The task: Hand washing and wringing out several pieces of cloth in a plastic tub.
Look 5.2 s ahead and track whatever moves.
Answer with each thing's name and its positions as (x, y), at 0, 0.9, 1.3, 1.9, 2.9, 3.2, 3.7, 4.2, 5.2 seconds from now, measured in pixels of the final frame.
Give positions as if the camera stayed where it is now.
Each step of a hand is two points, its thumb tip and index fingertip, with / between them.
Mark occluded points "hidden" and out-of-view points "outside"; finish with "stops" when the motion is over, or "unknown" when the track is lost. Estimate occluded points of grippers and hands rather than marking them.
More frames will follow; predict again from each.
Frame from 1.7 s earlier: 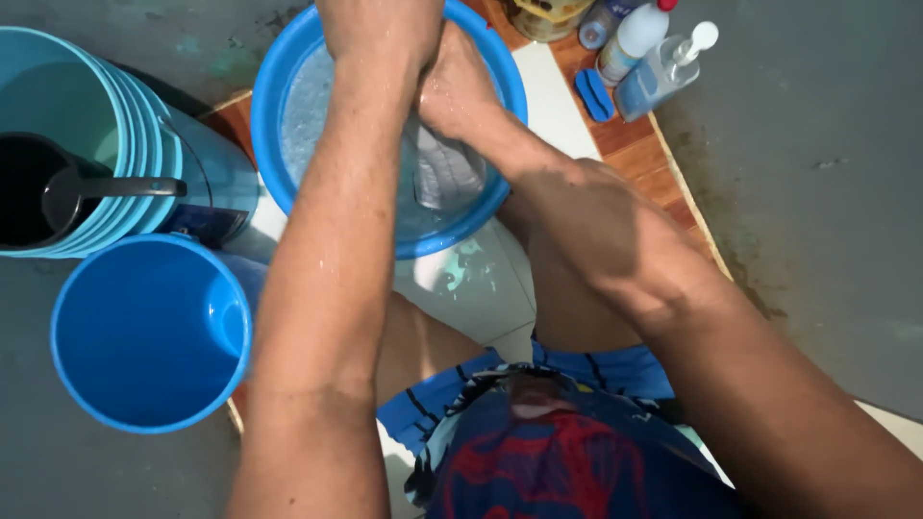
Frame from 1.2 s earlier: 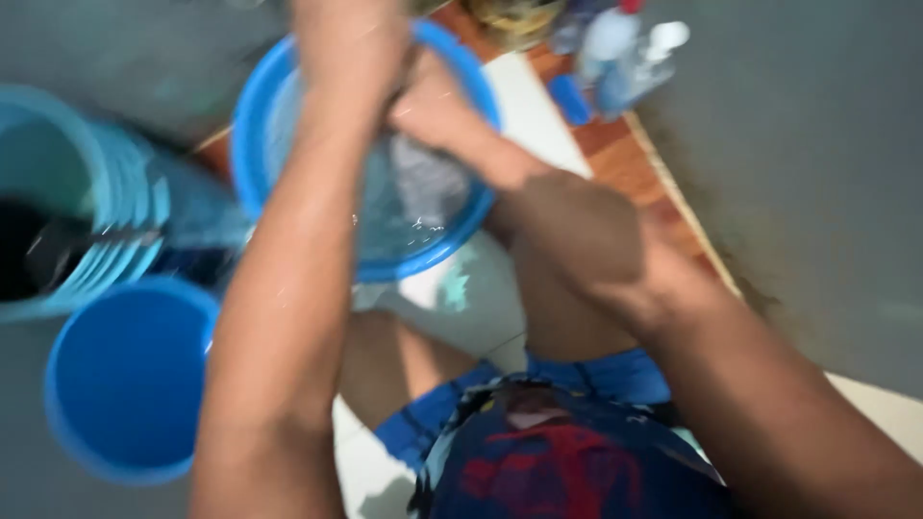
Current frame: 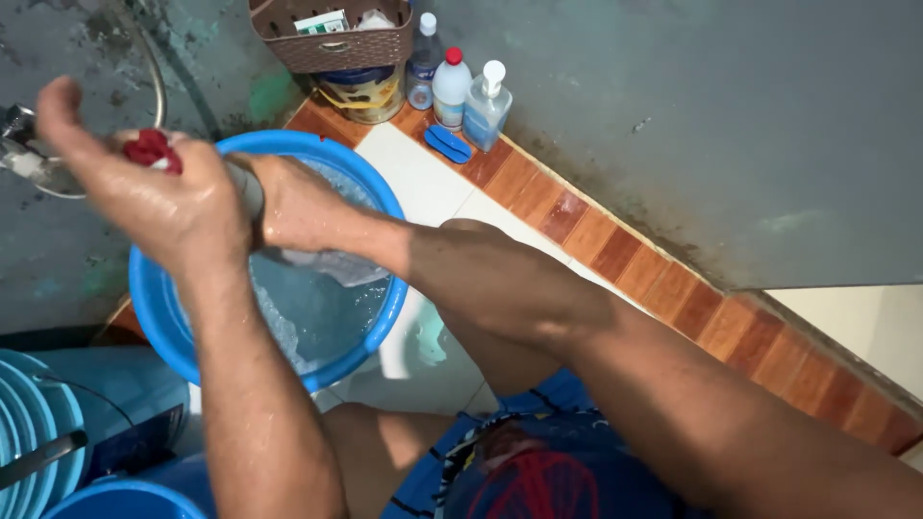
light grey quilted cloth with red trim: (252, 202) (176, 223) (193, 241) (113, 297) (118, 380) (128, 402) (105, 393) (70, 356) (81, 361)
left hand: (172, 149)/(69, 87) (265, 225)/(161, 229) (281, 239)/(212, 207) (220, 315)/(147, 260) (65, 465)/(35, 379) (44, 509)/(25, 414) outside outside outside
right hand: (233, 234)/(206, 173) (172, 266)/(132, 229) (206, 279)/(142, 231) (228, 203)/(250, 175) (287, 296)/(263, 307) (276, 314)/(250, 320) (267, 280)/(234, 261) (263, 369)/(244, 383) (257, 259)/(224, 207)

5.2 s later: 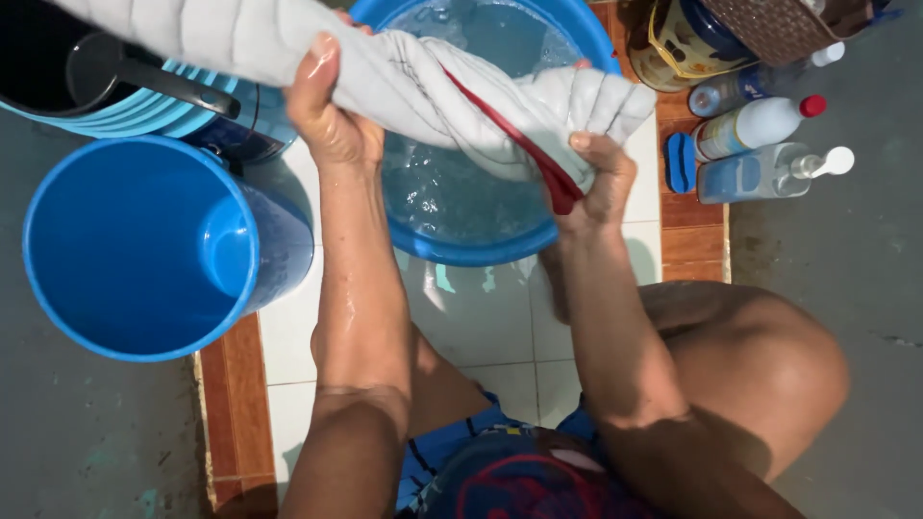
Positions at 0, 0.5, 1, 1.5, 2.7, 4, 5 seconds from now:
light grey quilted cloth with red trim: (397, 84) (426, 97) (447, 86) (424, 79) (374, 167) (363, 98) (374, 125)
left hand: (322, 54)/(318, 10) (370, 6)/(390, 2) (391, 8)/(398, 19) (276, 27)/(288, 7) (285, 181)/(320, 97) (236, 32)/(298, 21) (339, 48)/(384, 56)
right hand: (576, 142)/(581, 75) (458, 211)/(466, 191) (441, 241)/(437, 236) (457, 224)/(468, 195) (548, 182)/(467, 154) (569, 77)/outside (453, 319)/(420, 300)

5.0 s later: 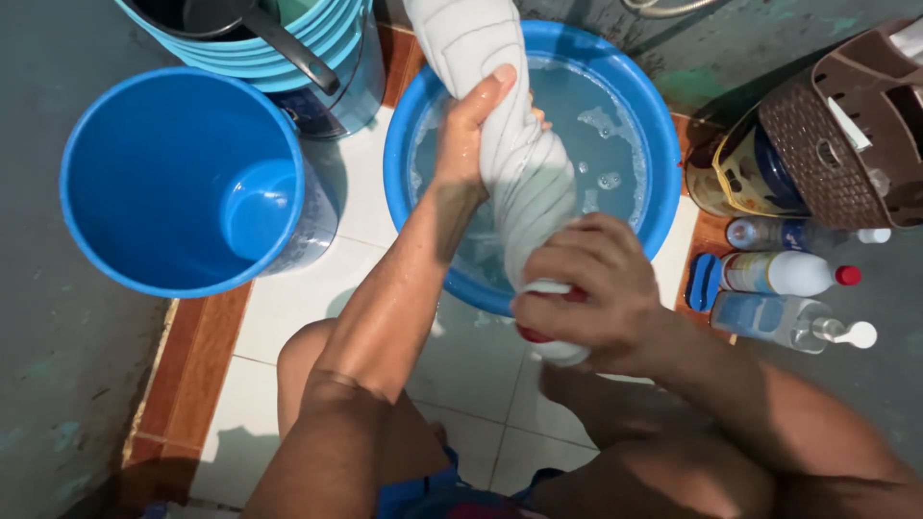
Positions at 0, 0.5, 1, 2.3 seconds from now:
left hand: (498, 71)/(526, 90) (521, 100)/(530, 99) (519, 104)/(539, 120) (533, 145)/(505, 114)
right hand: (537, 336)/(522, 308) (533, 318)/(500, 299) (507, 333)/(483, 326) (491, 284)/(484, 275)

